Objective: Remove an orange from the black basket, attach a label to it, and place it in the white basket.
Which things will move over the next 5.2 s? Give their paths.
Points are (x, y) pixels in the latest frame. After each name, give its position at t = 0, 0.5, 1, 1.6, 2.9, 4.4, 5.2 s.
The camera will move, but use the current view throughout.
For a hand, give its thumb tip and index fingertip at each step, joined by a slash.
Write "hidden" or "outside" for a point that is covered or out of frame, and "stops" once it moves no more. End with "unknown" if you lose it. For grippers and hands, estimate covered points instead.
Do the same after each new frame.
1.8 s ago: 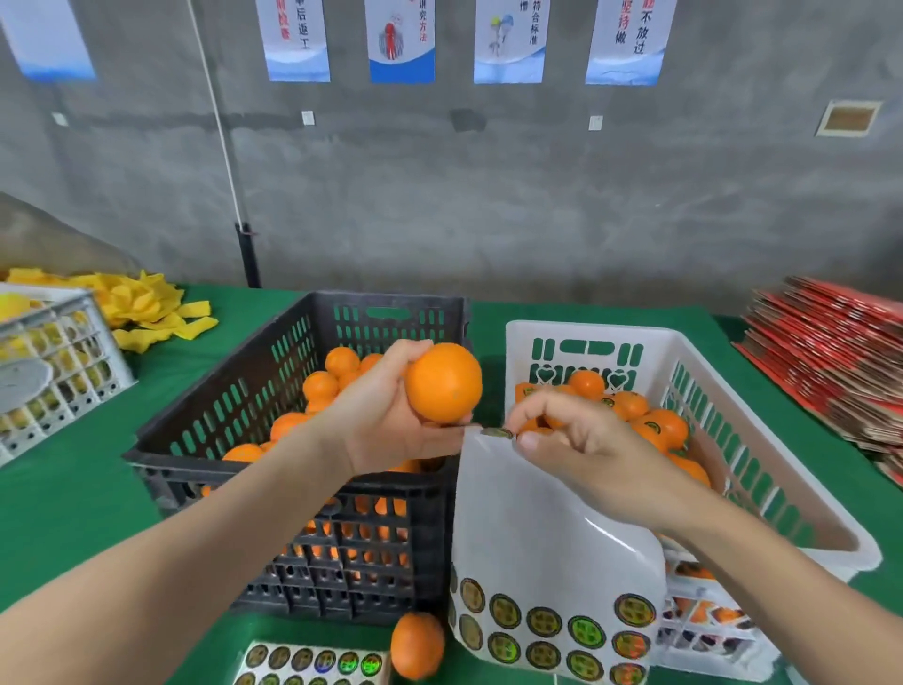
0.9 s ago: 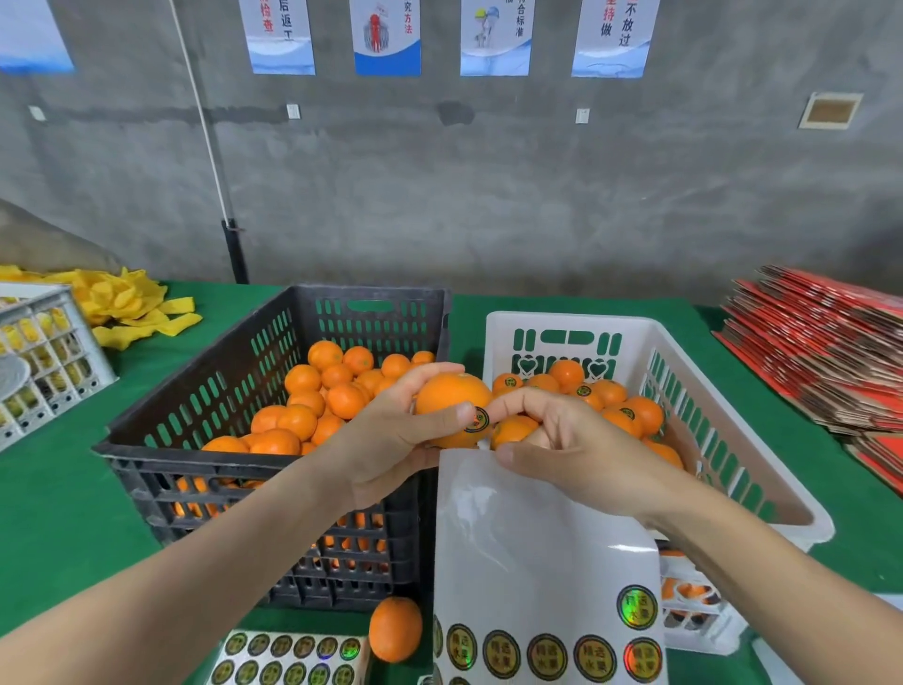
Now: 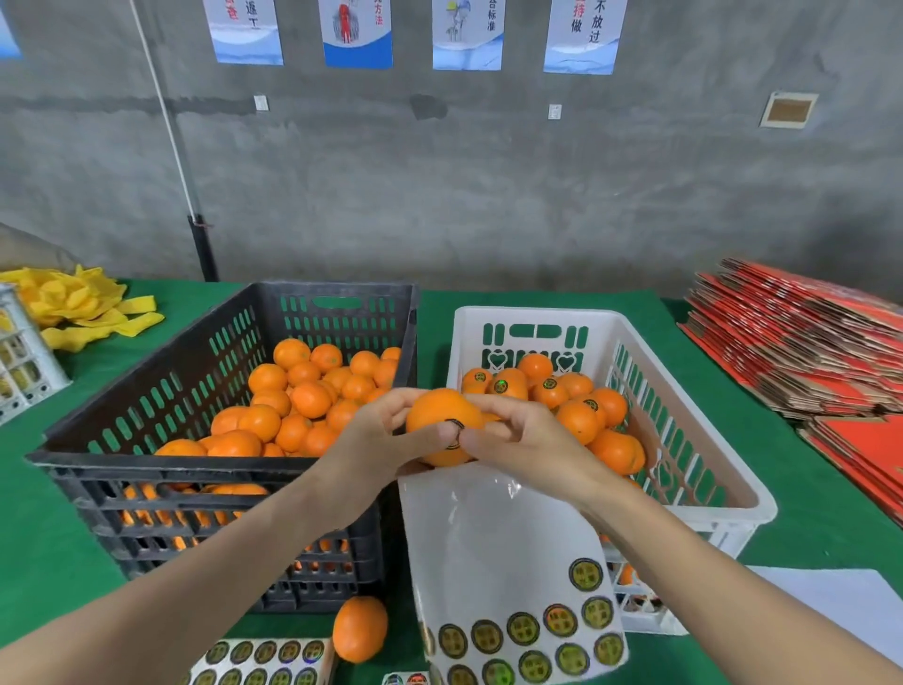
orange: (444, 425) (542, 400) (574, 424) hidden hidden hidden hidden
orange: hidden hidden hidden hidden hidden (337, 373) (439, 410)
partly used white sticker sheet: (508, 576) (500, 547) (452, 494) (395, 537) outside (418, 641) (418, 641)
round holographic label: (453, 427) (542, 394) hidden hidden hidden hidden hidden
round holographic label: (586, 573) (576, 530) (524, 454) (473, 479) (422, 458) (393, 364) (461, 407)
round holographic label: (597, 612) (587, 565) (542, 486) (490, 509) outside hidden hidden
round holographic label: (560, 620) (559, 577) (513, 503) (459, 527) outside hidden hidden
round holographic label: (523, 628) (527, 589) (481, 520) (426, 549) outside hidden hidden
round holographic label: (487, 636) (493, 599) (447, 538) (392, 571) outside hidden hidden
left hand: (472, 428)/(452, 398) (470, 479)/(473, 479) (399, 425)/(423, 421) (375, 455)/(386, 452) (423, 680)/(423, 637) (336, 398)/(351, 348) (447, 398)/(460, 359)
right hand: (445, 434)/(439, 394) (531, 400)/(540, 391) (563, 448)/(562, 432) (467, 475)/(460, 466) (429, 450)/(423, 444) (403, 369)/(394, 354) (460, 400)/(457, 398)

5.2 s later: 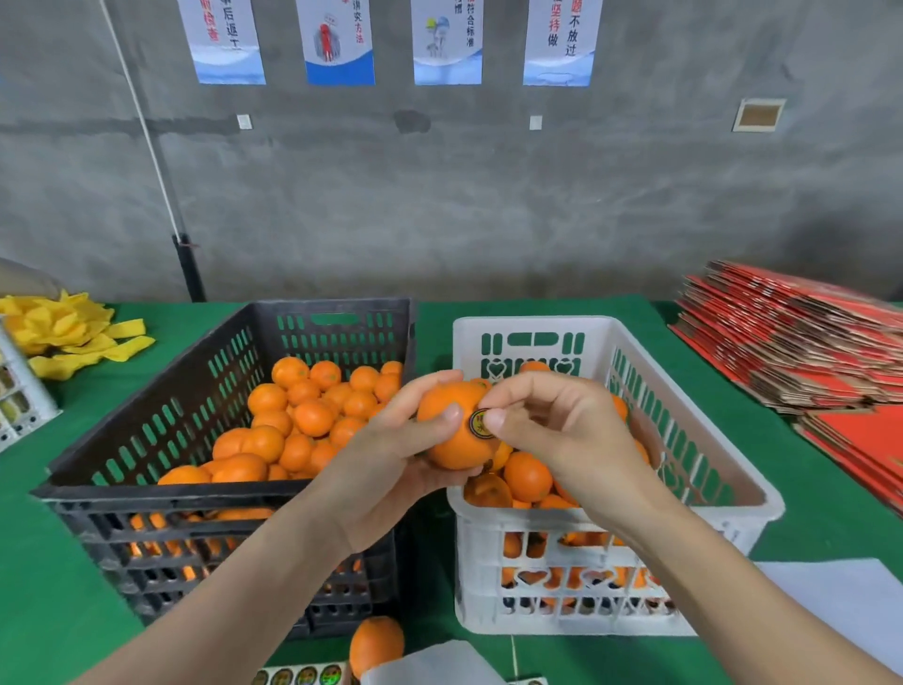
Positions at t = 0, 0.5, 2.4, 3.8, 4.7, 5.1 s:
orange: (457, 425) (474, 462) hidden hidden hidden hidden
orange: hidden hidden (328, 453) (424, 582) (460, 522) (457, 504)
partly used white sticker sheet: (435, 668) (435, 668) (435, 668) (449, 680) (472, 632) (480, 599)
round holographic label: (481, 422) (477, 478) hidden hidden hidden hidden
round holographic label: hidden hidden hidden (529, 653) (505, 497) (495, 431)
round holographic label: hidden hidden hidden outside (535, 617) (530, 603)
round holographic label: hidden hidden hidden outside (520, 656) (513, 630)
round holographic label: hidden hidden hidden outside outside (496, 652)
left hand: (467, 413)/(474, 374) (482, 436)/(495, 407) (342, 452)/(323, 443) (439, 595)/(444, 585) (420, 466)/(469, 560) (474, 524)/(458, 558)
right hand: (479, 415)/(478, 414) (474, 465)/(483, 396) (414, 428)/(401, 412) (522, 652)/(507, 635) (454, 535)/(480, 423) (498, 456)/(485, 426)

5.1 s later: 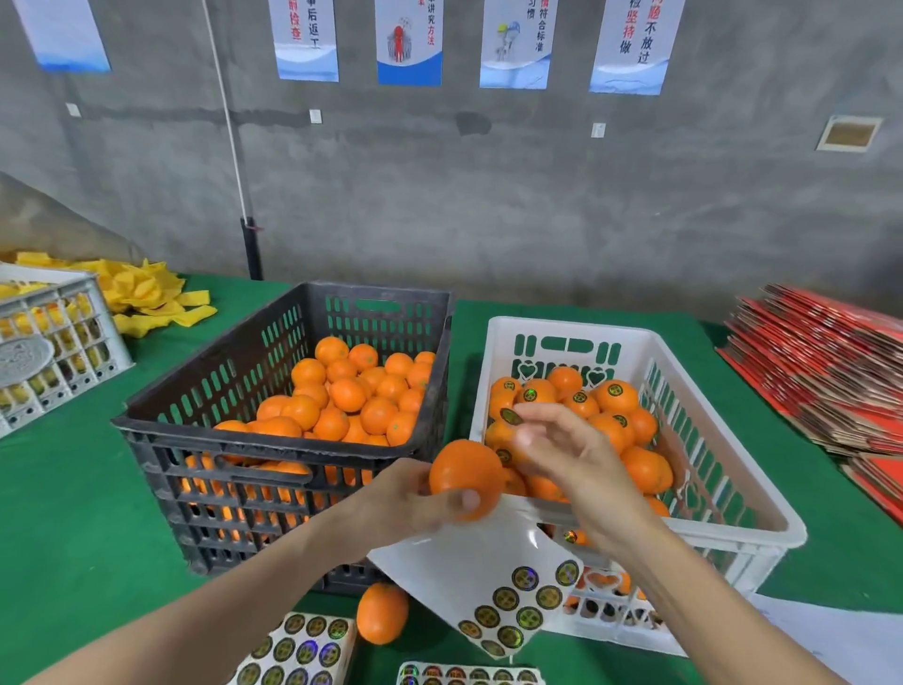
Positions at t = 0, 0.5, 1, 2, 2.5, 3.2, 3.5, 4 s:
orange: (467, 479) (477, 466) (477, 464) (609, 439) hidden hidden hidden hidden
partly used white sticker sheet: (480, 572) (481, 557) (481, 549) (498, 521) (470, 507) (484, 421) (483, 429) (466, 440)
round holographic label: (511, 417) (490, 458) (487, 463) hidden hidden hidden hidden hidden
round holographic label: (525, 578) (535, 562) (539, 548) (558, 513) (535, 511) (543, 443) (542, 443) (527, 461)
round holographic label: (505, 599) (515, 582) (522, 568) (537, 538) (511, 531) (516, 443) (515, 445) (494, 457)
round holographic label: (487, 616) (497, 600) (505, 588) (516, 565) (486, 550) (488, 445) (483, 445) (461, 457)
left hand: (481, 498)/(463, 528) (494, 474)/(486, 503) (492, 491)/(488, 492) (490, 472)/(508, 401) (470, 454)/(491, 401) (453, 387)/(478, 386) (446, 391)/(463, 389) (425, 405)/(456, 396)
right hand: (511, 438)/(502, 412) (490, 444)/(479, 454) (483, 454)/(519, 387) (616, 471)/(623, 467) (541, 525)/(522, 485) (541, 440)/(540, 417) (538, 442)/(536, 423) (531, 455)/(531, 456)

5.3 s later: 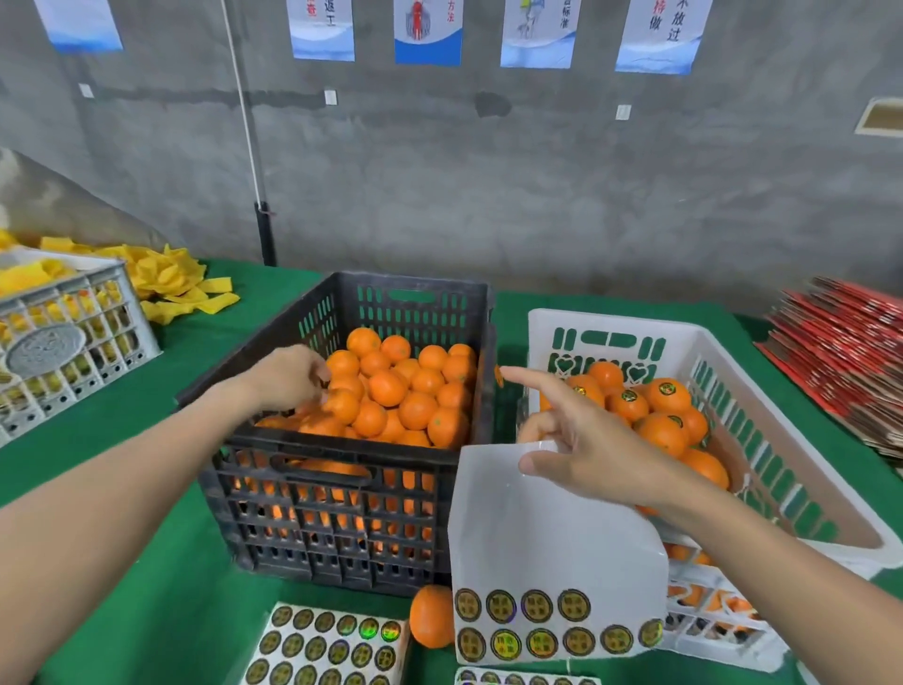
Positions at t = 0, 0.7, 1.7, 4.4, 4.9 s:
orange: hidden (379, 390) (540, 420) (653, 492) hidden
partly used white sticker sheet: (553, 555) (578, 531) (657, 620) (491, 503) (534, 454)
round holographic label: (499, 376) (522, 371) (577, 447) hidden hidden
round holographic label: (573, 605) (586, 579) outside (512, 526) (570, 453)
round holographic label: (536, 606) (550, 569) outside (475, 532) (540, 469)
left hand: (320, 397)/(322, 385) (381, 407)/(404, 378) (557, 437)/(558, 376) (499, 438)/(496, 415) (499, 386)/(512, 383)
right hand: (509, 457)/(493, 362) (534, 416)/(522, 362) (584, 442)/(576, 439) (648, 512)/(675, 507) (585, 480)/(578, 437)

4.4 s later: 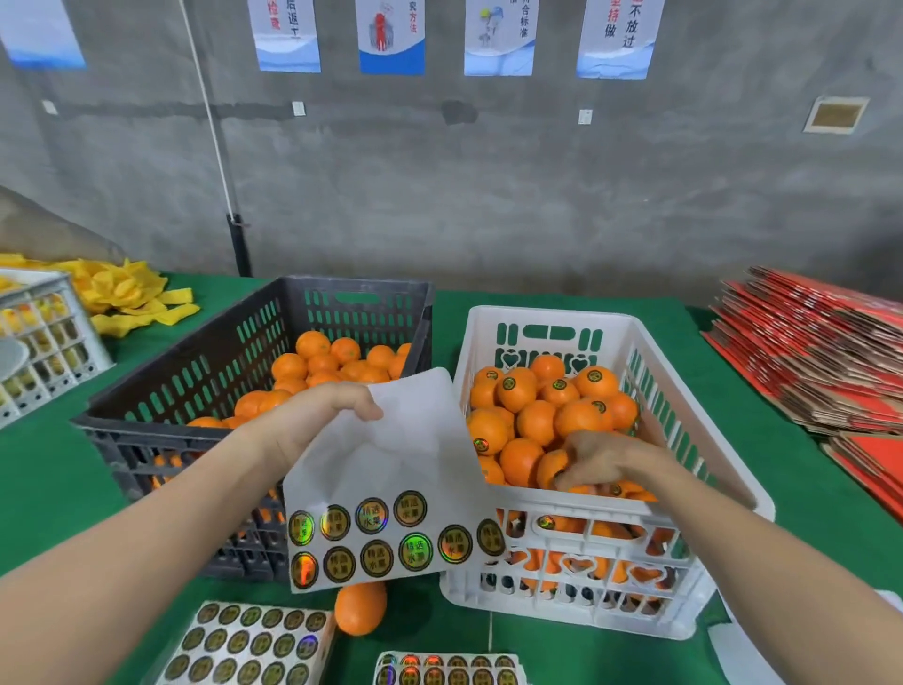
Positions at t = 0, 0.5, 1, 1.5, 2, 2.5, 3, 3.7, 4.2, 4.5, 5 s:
orange: hidden hidden hidden hidden hidden hidden hidden (274, 405) (336, 335) (373, 368) (393, 401)
partly used white sticker sheet: (391, 487) (420, 436) (419, 378) (403, 402) (367, 401) (390, 410) (441, 465) (422, 491) (432, 514) (466, 536) (542, 560)
round holographic label: (411, 508) (466, 435) (469, 395) (440, 423) (419, 432) (433, 296) (399, 310) (374, 339) (370, 391) (383, 398) (423, 402)
round holographic label: (372, 516) (437, 452) (436, 402) (410, 426) (380, 435) (380, 444) (409, 496) (395, 527) (401, 563) (444, 604) (515, 606)
left hand: (393, 423)/(403, 404) (399, 375)/(409, 371) (371, 323)/(424, 333) (388, 378)/(390, 357) (361, 381)/(360, 375) (364, 403)/(392, 405) (293, 378)/(297, 378) (280, 422)/(282, 396) (351, 369)/(355, 314) (363, 356)/(396, 335) (396, 416)/(412, 354)
right hand: (555, 491)/(582, 486) (454, 456)/(448, 416) (446, 409)/(452, 372) (450, 427)/(444, 413) (427, 430)/(417, 417) (426, 355)/(431, 294) (394, 377)/(399, 301) (388, 380)/(374, 333) (386, 399)/(370, 385) (393, 399)/(383, 393) (426, 403)/(417, 398)

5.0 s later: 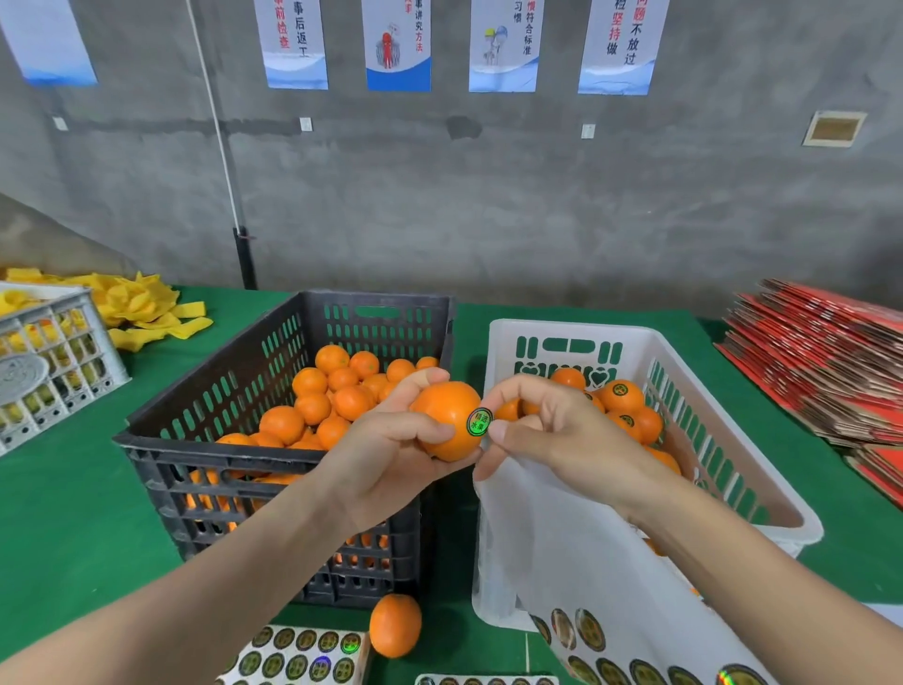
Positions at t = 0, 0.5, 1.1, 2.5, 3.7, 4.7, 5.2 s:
orange: (449, 419) (468, 431) (498, 421) hidden hidden hidden hidden
partly used white sticker sheet: (614, 582) (589, 606) (547, 605) (483, 430) (472, 435) (440, 431) (447, 453)
round holographic label: (480, 421) (501, 426) (506, 431) hidden hidden hidden hidden
round holographic label: (590, 630) (569, 646) (548, 661) (518, 448) (496, 465) (465, 312) (411, 315)
left hand: (455, 435)/(463, 372) (513, 443)/(491, 392) (497, 489)/(509, 463) (442, 379)/(455, 375) (468, 417)/(489, 421) (422, 418)/(441, 411) (306, 379)/(308, 376)
right hand: (483, 421)/(474, 416) (480, 429)/(493, 416) (483, 437)/(502, 388) (544, 449)/(534, 429) (500, 460)/(499, 449) (453, 372)/(464, 315) (402, 365)/(412, 309)

